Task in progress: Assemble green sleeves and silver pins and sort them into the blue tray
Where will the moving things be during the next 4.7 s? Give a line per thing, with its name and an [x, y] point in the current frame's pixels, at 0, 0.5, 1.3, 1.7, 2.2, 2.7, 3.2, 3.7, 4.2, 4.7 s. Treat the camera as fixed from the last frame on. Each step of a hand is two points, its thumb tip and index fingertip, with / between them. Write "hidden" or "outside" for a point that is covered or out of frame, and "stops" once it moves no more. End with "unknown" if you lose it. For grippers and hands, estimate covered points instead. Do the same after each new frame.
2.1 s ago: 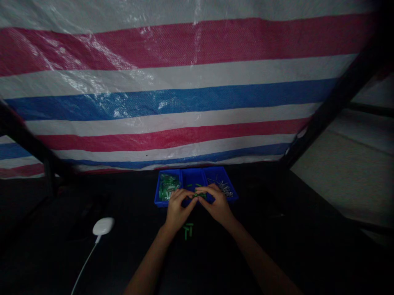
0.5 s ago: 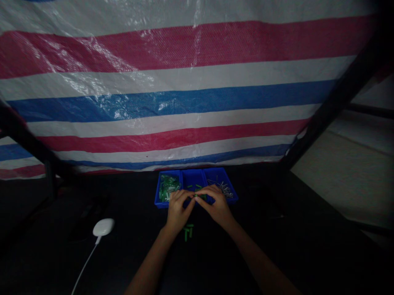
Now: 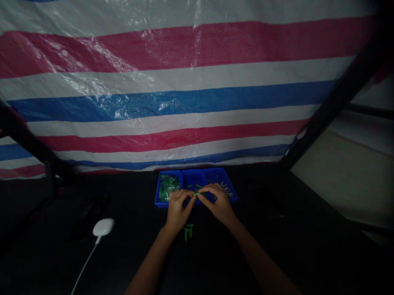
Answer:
green sleeve: [190, 225] [190, 225] [190, 225] [190, 225] [190, 225] [190, 225] [192, 211] [196, 196] stops
left hand: [195, 199]/[196, 196] [194, 197]/[195, 195] [192, 196]/[192, 191] [192, 197]/[191, 191] [188, 195]/[188, 190] [185, 200]/[190, 195] [189, 197]/[191, 194] [194, 199]/[196, 195] stops
right hand: [200, 195]/[198, 195] [200, 196]/[198, 195] [201, 194]/[202, 194] [202, 194]/[201, 193] [195, 220]/[191, 218] [195, 227]/[192, 225] [196, 214]/[194, 215] [201, 198]/[198, 199] [200, 196]/[197, 194] [198, 197]/[195, 193]

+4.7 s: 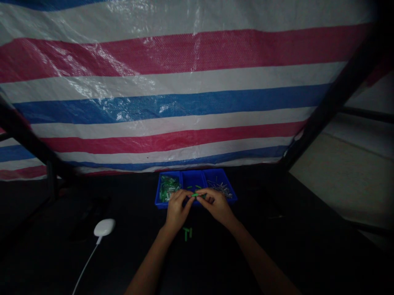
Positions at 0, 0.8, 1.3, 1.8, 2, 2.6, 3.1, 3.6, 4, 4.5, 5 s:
green sleeve: [195, 195] [195, 195] [194, 195] [196, 195] [196, 195] [197, 196] [196, 194] [196, 194] [195, 195] [199, 188] [199, 188]
right hand: [198, 198]/[195, 194] [198, 200]/[195, 192] [198, 198]/[196, 196] [197, 199]/[195, 199] [198, 198]/[195, 197] [198, 199]/[195, 197] [200, 195]/[198, 194] [198, 196]/[196, 194] [197, 198]/[195, 196] [204, 192]/[202, 190] [205, 191]/[203, 189]

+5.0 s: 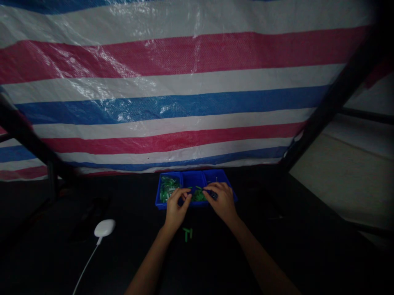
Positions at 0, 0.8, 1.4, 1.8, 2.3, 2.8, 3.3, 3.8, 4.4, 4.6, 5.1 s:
green sleeve: [191, 234] [190, 233] [191, 229] [190, 215] [197, 195] stops
left hand: [191, 196]/[191, 192] [189, 195]/[188, 191] [189, 196]/[189, 191] [189, 196]/[190, 192] [193, 199]/[194, 194] [194, 201]/[196, 197] [194, 201]/[196, 198] [194, 201]/[196, 199] [194, 199]/[194, 197] stops
right hand: [205, 192]/[204, 190] [194, 240]/[190, 230] [193, 233]/[194, 229] [191, 218]/[192, 219] [200, 197]/[198, 195] [197, 199]/[195, 197] [196, 201]/[195, 195] [195, 201]/[195, 198] [199, 197]/[197, 196] stops

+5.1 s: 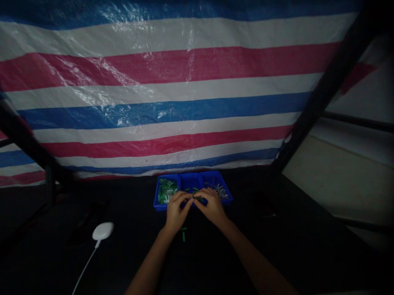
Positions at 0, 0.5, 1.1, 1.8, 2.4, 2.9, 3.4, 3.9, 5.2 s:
green sleeve: [193, 197] [194, 197] [193, 195] [194, 195] [197, 190] [197, 189] hidden hidden hidden
green sleeve: [183, 229] [183, 229] [183, 229] [183, 229] [183, 229] [183, 229] [183, 229] [183, 227] [195, 197]
left hand: [192, 201]/[193, 197] [194, 201]/[194, 197] [192, 200]/[194, 197] [192, 201]/[190, 192] [188, 198]/[186, 190] [184, 195]/[184, 189] [182, 195]/[183, 189] [184, 194]/[183, 190] [192, 199]/[193, 199]
right hand: [195, 199]/[194, 199] [195, 199]/[194, 199] [196, 197]/[194, 198] [194, 198]/[192, 195] [202, 190]/[202, 188] [201, 193]/[201, 194] [191, 225]/[186, 222] [187, 227]/[186, 228] [195, 198]/[193, 196]

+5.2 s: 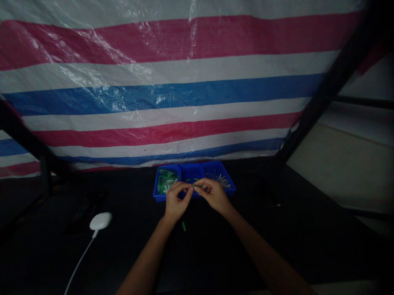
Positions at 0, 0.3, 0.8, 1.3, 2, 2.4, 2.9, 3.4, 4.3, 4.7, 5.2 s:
left hand: [193, 189]/[193, 189] [194, 190]/[194, 188] [193, 189]/[194, 189] [193, 189]/[195, 188] [193, 190]/[194, 188] [192, 190]/[194, 188] [191, 188]/[191, 185] [192, 188]/[193, 186] [190, 186]/[191, 183] [189, 186]/[190, 183] [180, 182]/[181, 178]
right hand: [195, 188]/[193, 186] [196, 188]/[193, 186] [196, 188]/[193, 186] [197, 187]/[195, 184] [195, 188]/[194, 185] [194, 190]/[193, 186] [196, 188]/[194, 186] [196, 188]/[194, 187] [199, 184]/[199, 184] [202, 183]/[202, 184] [187, 219]/[183, 214]

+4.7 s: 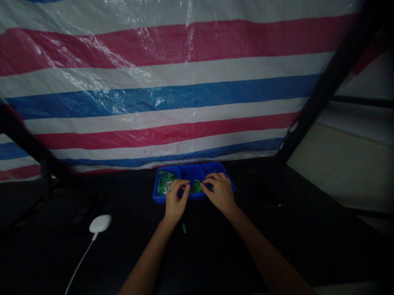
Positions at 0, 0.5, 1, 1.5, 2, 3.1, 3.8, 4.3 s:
green sleeve: [184, 229] [184, 229] [184, 223] [190, 198] [196, 185] [195, 186] [196, 187] [198, 188]
left hand: [189, 187]/[190, 184] [181, 183]/[181, 179] [184, 185]/[183, 180] [184, 185]/[184, 181] [194, 192]/[194, 188] [193, 190]/[194, 188] [195, 191]/[196, 190] [197, 192]/[196, 192]
right hand: [202, 184]/[202, 185] [187, 221]/[184, 216] [187, 229]/[183, 224] [193, 201]/[187, 199] [199, 189]/[195, 180] [198, 190]/[195, 189] [198, 191]/[195, 191] [199, 191]/[194, 187]

